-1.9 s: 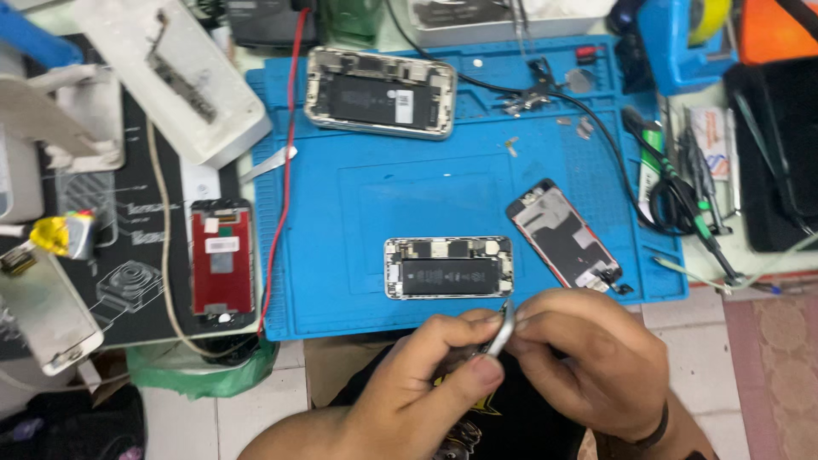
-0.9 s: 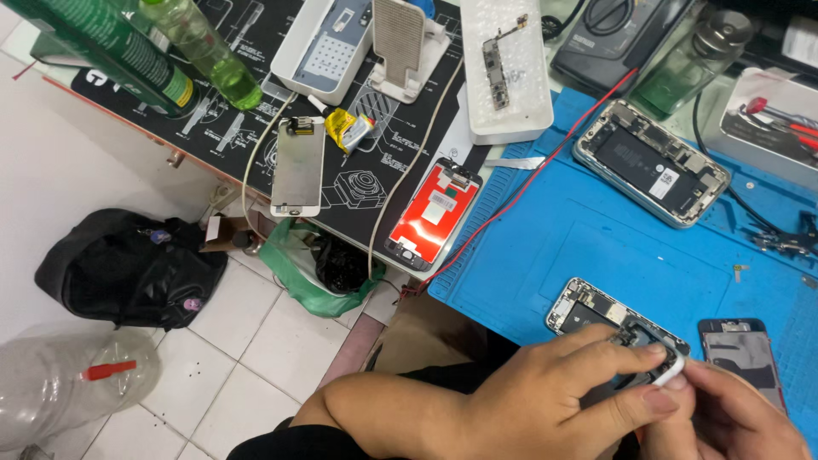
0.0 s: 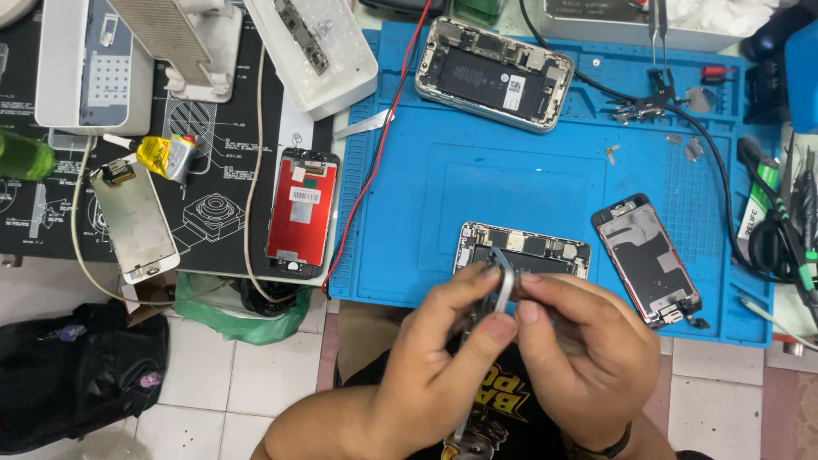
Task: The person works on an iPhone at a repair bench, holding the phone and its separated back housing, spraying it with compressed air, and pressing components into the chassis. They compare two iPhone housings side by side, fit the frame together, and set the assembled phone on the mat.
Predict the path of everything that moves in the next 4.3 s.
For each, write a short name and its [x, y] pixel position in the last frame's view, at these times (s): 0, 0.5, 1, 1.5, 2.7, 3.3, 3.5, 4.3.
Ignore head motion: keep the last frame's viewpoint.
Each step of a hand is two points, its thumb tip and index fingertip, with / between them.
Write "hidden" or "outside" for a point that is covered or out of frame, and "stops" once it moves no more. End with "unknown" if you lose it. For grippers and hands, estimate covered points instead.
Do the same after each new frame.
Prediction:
silver iPhone back housing: [486, 330] [441, 325] [438, 320] [445, 351] [366, 254] [369, 249] [383, 250] [361, 294]
left hand: [502, 327]/[496, 279] [394, 272]/[440, 238] [380, 272]/[430, 233] [411, 312]/[453, 282] [283, 198]/[383, 177] [321, 204]/[347, 176] [357, 210]/[359, 178] [353, 271]/[338, 239]
right hand: [527, 302]/[542, 277] [528, 333]/[531, 295] [534, 336]/[544, 301] [478, 297]/[495, 272] [528, 314]/[559, 280] [496, 346]/[523, 269] [401, 376]/[420, 299] [445, 351]/[424, 299]

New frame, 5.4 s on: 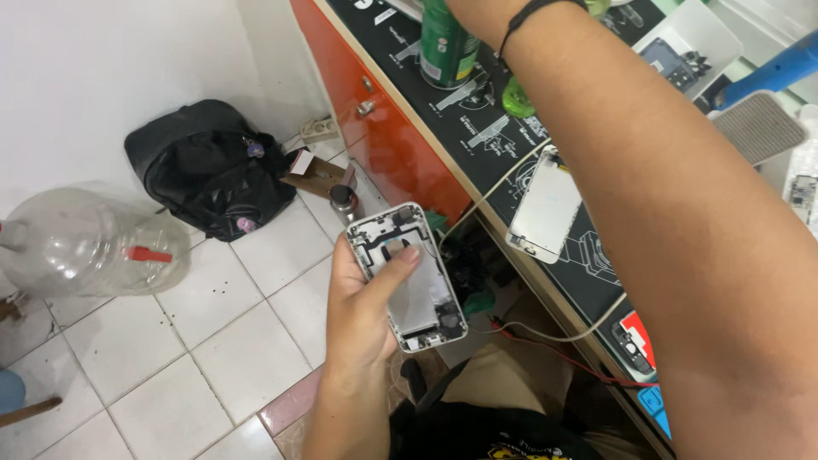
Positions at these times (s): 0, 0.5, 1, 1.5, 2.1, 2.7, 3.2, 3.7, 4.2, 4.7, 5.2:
silver iPhone back housing: [406, 277] [409, 280] [420, 290] [468, 323] [493, 389] [497, 393] [502, 398] [503, 398] [503, 399] [504, 401] [517, 414]
green spray can with red straw: hidden hidden [669, 132] outside outside outside outside outside outside outside outside
left hand: [411, 255]/[389, 229] [407, 246]/[381, 210] [437, 268]/[401, 220] [452, 300]/[474, 237] [462, 365]/[491, 286] [462, 373]/[497, 297] [467, 376]/[501, 303] [469, 376]/[502, 300] [469, 376]/[504, 300] [471, 376]/[506, 306] [481, 392]/[523, 323]

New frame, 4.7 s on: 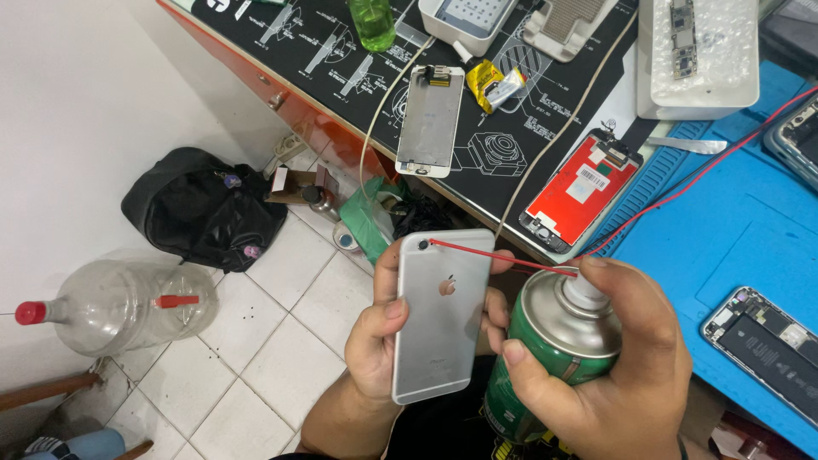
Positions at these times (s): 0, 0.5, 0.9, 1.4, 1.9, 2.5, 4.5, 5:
green spray can with red straw: [555, 354] [593, 358] [593, 363] [563, 352] [556, 351] [556, 351] hidden hidden
left hand: [397, 301]/[424, 230] [410, 313]/[439, 239] [410, 305]/[435, 231] [409, 299]/[426, 220] [429, 302]/[428, 228] [433, 302]/[435, 230] [405, 305]/[421, 230] [405, 299]/[430, 234]
right hand: [514, 345]/[605, 268] [557, 357]/[676, 282] [556, 369]/[666, 290] [521, 351]/[610, 273] [515, 344]/[602, 278] [517, 340]/[604, 275] unknown

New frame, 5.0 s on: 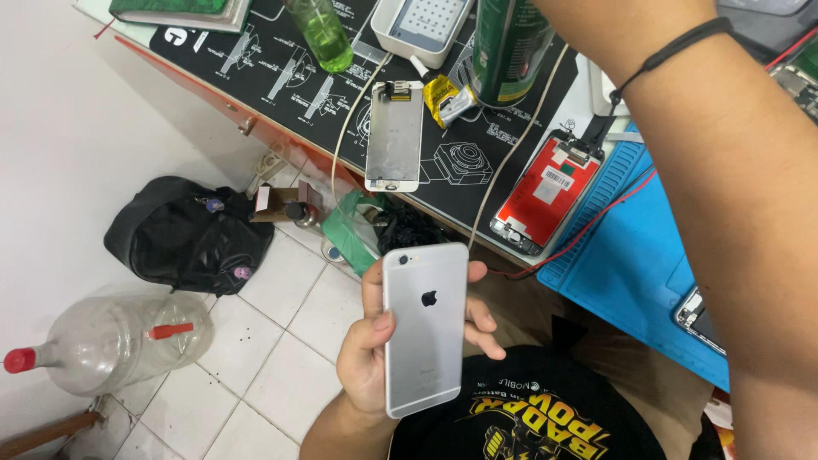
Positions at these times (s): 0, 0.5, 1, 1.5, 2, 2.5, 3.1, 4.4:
silver iPhone back housing: [426, 330] [459, 331] [468, 332] [485, 319] [559, 354] [577, 358] [591, 366] [577, 377]
green spray can with red straw: hidden [515, 68] [525, 67] [535, 28] stops
left hand: [387, 313]/[407, 246] [423, 315]/[439, 247] [439, 313]/[460, 251] [467, 312]/[480, 243] [545, 380]/[552, 311] [554, 402]/[571, 337] [573, 403]/[607, 351] [549, 404]/[575, 334]

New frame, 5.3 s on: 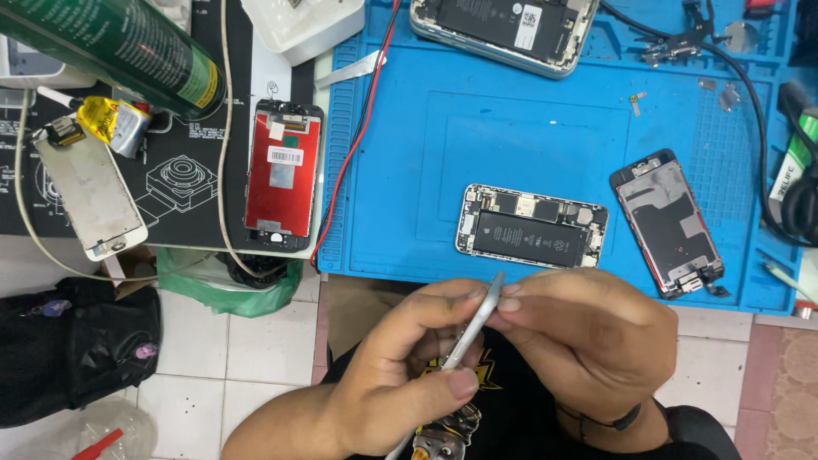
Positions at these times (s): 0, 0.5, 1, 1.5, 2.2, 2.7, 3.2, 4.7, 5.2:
silver iPhone back housing: [458, 351] [457, 397] [399, 381] [354, 323] [400, 251] [406, 256] [411, 255] [425, 255] [426, 257]
opened gray iPhone with battery: [532, 227] [532, 227] [519, 228] [590, 207] [672, 252] [676, 260] [674, 256] [671, 262] [662, 265]
left hand: [462, 386]/[472, 305] [452, 433]/[475, 374] [397, 391]/[415, 320] [329, 319]/[340, 249] [382, 221]/[402, 172] [385, 228]/[407, 180] [392, 226]/[418, 179] [408, 228]/[430, 183] [410, 235]/[431, 182]
right hand: [495, 318]/[515, 299] [486, 384]/[494, 367] [530, 299]/[546, 207] [609, 264]/[567, 186] [789, 287]/[594, 248] [800, 295]/[586, 278] [797, 289]/[589, 272] [791, 295]/[590, 275] [783, 297]/[584, 284]

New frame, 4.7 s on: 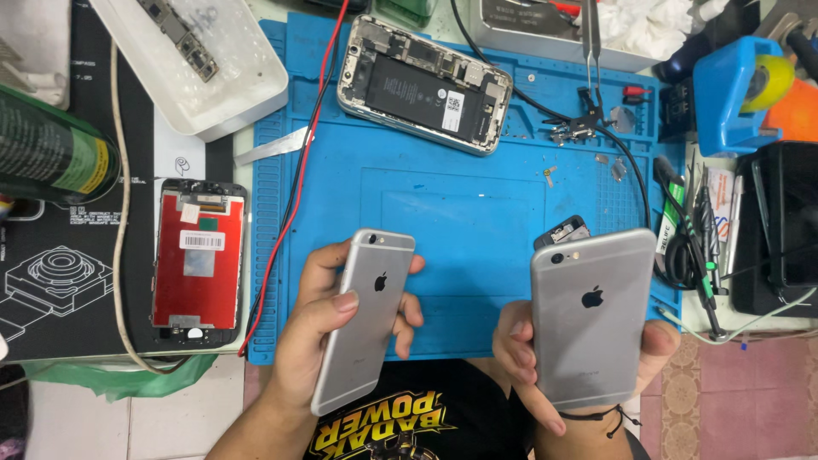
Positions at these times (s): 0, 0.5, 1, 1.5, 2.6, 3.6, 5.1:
opened gray iPhone with battery: [591, 319] [585, 321] [582, 325] [570, 315] [563, 303] [564, 304] [511, 260]
left hand: [346, 294]/[366, 241] [349, 301]/[367, 243] [349, 300]/[368, 242] [347, 294]/[368, 242] [347, 295]/[367, 242] [352, 294]/[373, 240] [362, 287]/[382, 231]
right hand: [678, 331]/[522, 323] [672, 333]/[518, 330] [670, 334]/[516, 331] [658, 321]/[511, 318] [644, 312]/[515, 277] [643, 312]/[527, 268] [504, 306]/[527, 246]

